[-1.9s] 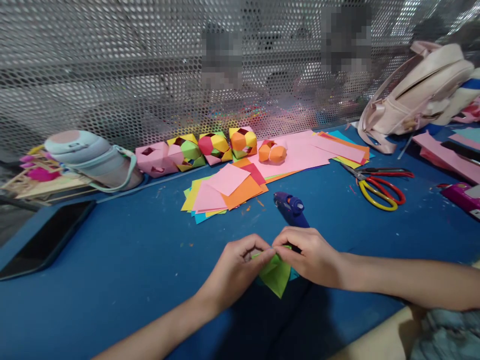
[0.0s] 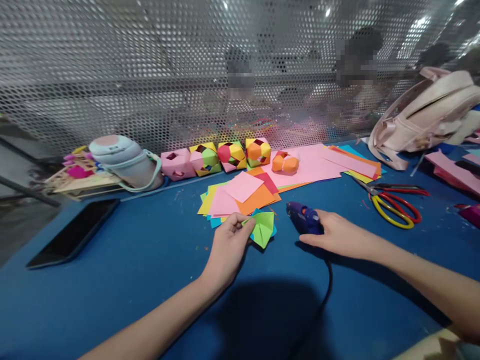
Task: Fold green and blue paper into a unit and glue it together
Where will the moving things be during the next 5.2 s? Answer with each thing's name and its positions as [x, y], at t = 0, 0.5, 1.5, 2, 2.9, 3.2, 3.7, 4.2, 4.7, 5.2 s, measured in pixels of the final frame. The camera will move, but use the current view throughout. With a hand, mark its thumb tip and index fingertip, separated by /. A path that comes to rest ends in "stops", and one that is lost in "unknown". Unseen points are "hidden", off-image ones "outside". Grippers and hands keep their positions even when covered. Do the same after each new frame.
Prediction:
green and blue origami unit: [263, 228] [257, 224] [259, 227] [259, 228] [258, 229] [258, 228] [258, 228] [253, 229] [257, 241] [282, 252]
blue hot glue gun: [305, 218] [288, 220] [288, 223] [286, 225] [289, 223] [289, 223] [290, 225] [293, 219] [290, 218] [288, 212]
left hand: [257, 219]/[254, 224] [255, 213]/[250, 220] [256, 215]/[253, 222] [256, 216]/[253, 222] [256, 216]/[252, 223] [256, 216]/[251, 222] [255, 215]/[252, 222] [250, 217]/[245, 223] [253, 226]/[248, 235] [277, 235]/[273, 240]
right hand: [302, 236]/[309, 230] [284, 230]/[290, 234] [287, 233]/[296, 238] [286, 236]/[297, 238] [287, 232]/[297, 238] [287, 233]/[298, 238] [289, 235]/[299, 239] [288, 227]/[294, 233] [295, 219]/[303, 211] [287, 231]/[287, 235]

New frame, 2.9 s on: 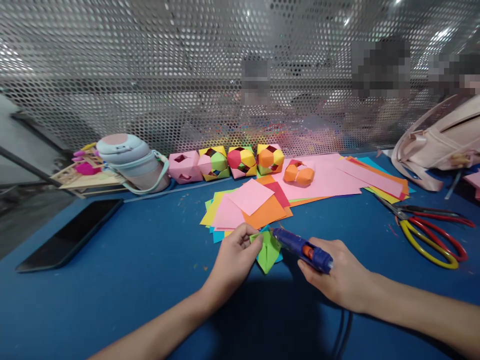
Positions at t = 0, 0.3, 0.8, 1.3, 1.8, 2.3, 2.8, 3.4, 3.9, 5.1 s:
green and blue origami unit: [267, 251] [267, 250] [267, 251] [261, 251] [266, 269] [298, 294] [293, 293] [294, 307] [290, 283] [256, 249]
blue hot glue gun: [305, 250] [304, 250] [305, 252] [309, 244] [307, 245] [308, 243] [308, 243] [308, 243] [308, 243] [305, 234]
left hand: [265, 235]/[259, 242] [265, 235]/[259, 241] [265, 235]/[260, 242] [258, 236]/[251, 242] [261, 250]/[255, 260] [293, 268]/[287, 275] [287, 265]/[286, 270] [293, 275]/[293, 284] [282, 269]/[268, 278] [266, 233]/[262, 232]
right hand: [301, 260]/[313, 269] [301, 262]/[315, 270] [303, 264]/[316, 271] [303, 255]/[309, 261] [314, 248]/[321, 235] [305, 266]/[305, 271] [306, 274]/[294, 280] [299, 278]/[296, 277] [308, 296]/[295, 272] [305, 250]/[302, 251]

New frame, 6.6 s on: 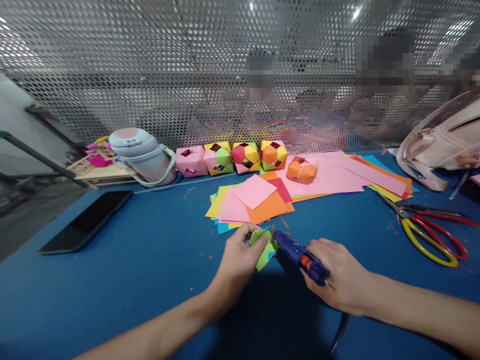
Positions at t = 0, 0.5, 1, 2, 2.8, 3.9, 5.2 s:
green and blue origami unit: [264, 249] [264, 251] [263, 249] [265, 251] [263, 247] [210, 304] [239, 247]
blue hot glue gun: [301, 257] [300, 258] [302, 257] [302, 256] [302, 251] hidden [144, 219]
left hand: [272, 233]/[263, 236] [273, 234]/[265, 239] [271, 232]/[263, 237] [271, 234]/[264, 240] [273, 232]/[263, 234] [228, 280]/[209, 273] [253, 230]/[241, 226]

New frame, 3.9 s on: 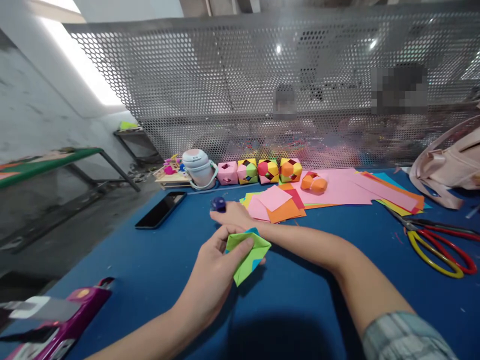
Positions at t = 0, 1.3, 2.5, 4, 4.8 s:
green and blue origami unit: [248, 252] [265, 228] [276, 231] [280, 241] [281, 235]
left hand: [260, 238]/[247, 238] [273, 219]/[264, 218] [277, 222]/[277, 222] [278, 231]/[278, 236] [278, 227]/[276, 231]

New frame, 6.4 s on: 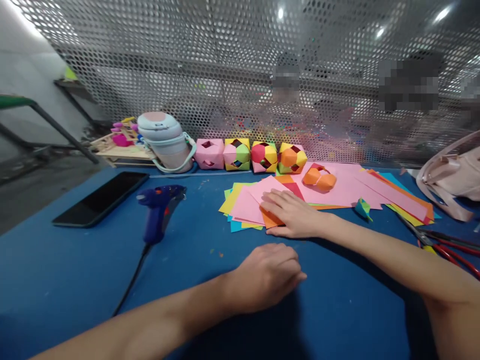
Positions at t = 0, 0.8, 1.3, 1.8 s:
bunch of pink, orange and red paper squares: [275, 195] [272, 183] [273, 181] [261, 190]
bunch of pink and yellow paper squares: [247, 207] [247, 207] [257, 200] hidden
left hand: [304, 276]/[298, 281] [260, 228]/[252, 210] [240, 211]/[240, 213] unknown
right hand: [269, 234]/[262, 205] [283, 186]/[287, 197] [287, 182]/[289, 194] [282, 193]/[277, 197]

